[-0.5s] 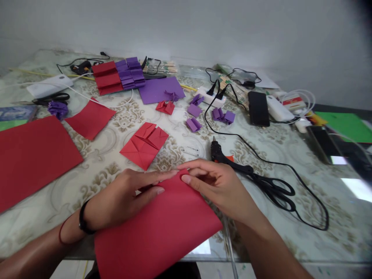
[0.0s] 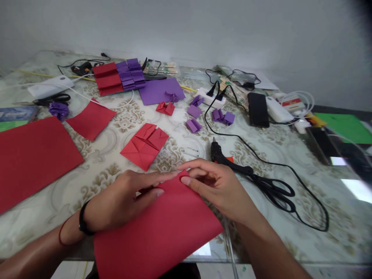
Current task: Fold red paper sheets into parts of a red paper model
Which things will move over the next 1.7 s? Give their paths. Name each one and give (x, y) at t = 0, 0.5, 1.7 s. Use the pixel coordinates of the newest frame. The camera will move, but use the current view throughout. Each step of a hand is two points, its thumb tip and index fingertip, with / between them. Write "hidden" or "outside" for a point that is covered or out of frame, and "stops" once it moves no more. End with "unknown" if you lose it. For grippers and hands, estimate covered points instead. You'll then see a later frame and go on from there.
red paper sheet: (158, 229) (168, 215) (185, 184)
left hand: (159, 189)/(179, 173) (153, 185)/(171, 169) (145, 171)/(157, 158)
right hand: (180, 176)/(175, 172) (191, 167)/(189, 166) (216, 147)/(220, 144)

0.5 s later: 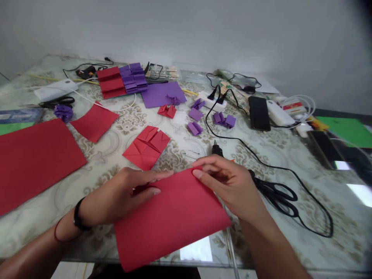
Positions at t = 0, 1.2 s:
red paper sheet: (170, 217) (186, 187)
left hand: (155, 188)/(172, 172) (147, 173)/(159, 161)
right hand: (192, 170)/(190, 169) (217, 151)/(221, 148)

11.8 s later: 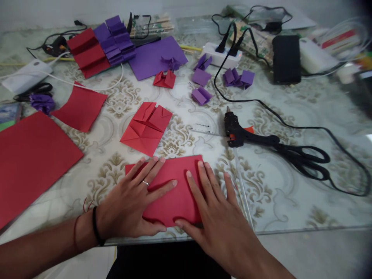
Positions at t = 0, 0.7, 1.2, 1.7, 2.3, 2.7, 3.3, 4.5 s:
red paper sheet: (169, 194) (172, 193) (182, 211) (110, 246) (182, 197) (179, 194) (127, 114) (169, 140)
left hand: (167, 227)/(177, 183) (166, 235)/(180, 189) unknown
right hand: (175, 215)/(185, 173) (200, 232)/(185, 205) (221, 255)/(197, 243) unknown

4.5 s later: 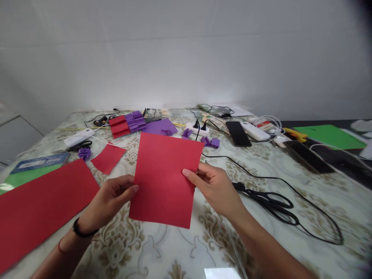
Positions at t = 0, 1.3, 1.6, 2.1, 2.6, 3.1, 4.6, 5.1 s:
red paper sheet: (166, 180) (177, 243) (171, 233) (169, 230) (169, 235) (166, 206) stops
left hand: (141, 186)/(141, 193) (156, 210)/(157, 209) (156, 206)/(158, 210) (157, 212)/(161, 210) (157, 207)/(159, 213) (141, 205)/(146, 196) unknown
right hand: (182, 170)/(180, 176) (166, 217)/(173, 226) (168, 209)/(168, 217) (169, 210)/(169, 213) (165, 212)/(169, 218) (180, 190)/(181, 195) (185, 172)/(185, 179) (189, 173)/(184, 181)

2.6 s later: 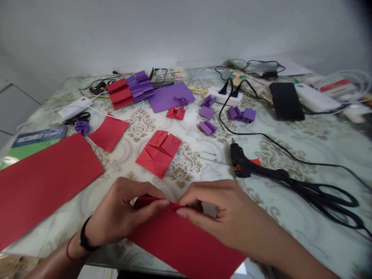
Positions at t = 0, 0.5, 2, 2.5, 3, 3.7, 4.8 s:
red paper sheet: (183, 240) (179, 200) (178, 206) (177, 207) (181, 207) (170, 245) (180, 259)
left hand: (166, 200)/(168, 207) (144, 195)/(151, 184) unknown
right hand: (177, 207)/(182, 215) (200, 180)/(201, 187) (213, 158)/(210, 166) (220, 158)/(208, 169) (205, 157)/(202, 170) (171, 193)/(170, 202) (177, 220)/(176, 228)

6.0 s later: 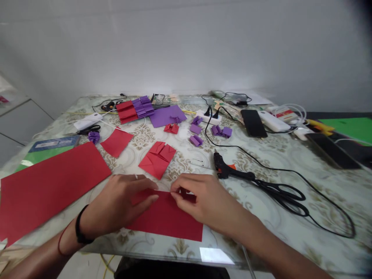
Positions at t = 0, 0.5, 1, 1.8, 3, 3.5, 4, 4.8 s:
red paper sheet: (163, 215) (172, 219) (174, 212) (160, 183) (167, 160) (175, 221) (170, 227) (153, 191)
left hand: (155, 195)/(158, 191) (149, 197)/(151, 207) (138, 183)/(141, 178) (151, 158)/(150, 167) (147, 165)/(146, 166) (159, 177)/(160, 169) (161, 181)/(161, 185) (134, 156)/(133, 157)
right hand: (175, 193)/(172, 198) (185, 199)/(180, 207) (189, 192)/(186, 200) (191, 173)/(192, 140) (197, 149)/(196, 158) (174, 187)/(174, 188) (166, 187)/(166, 187) (200, 201)/(204, 200)

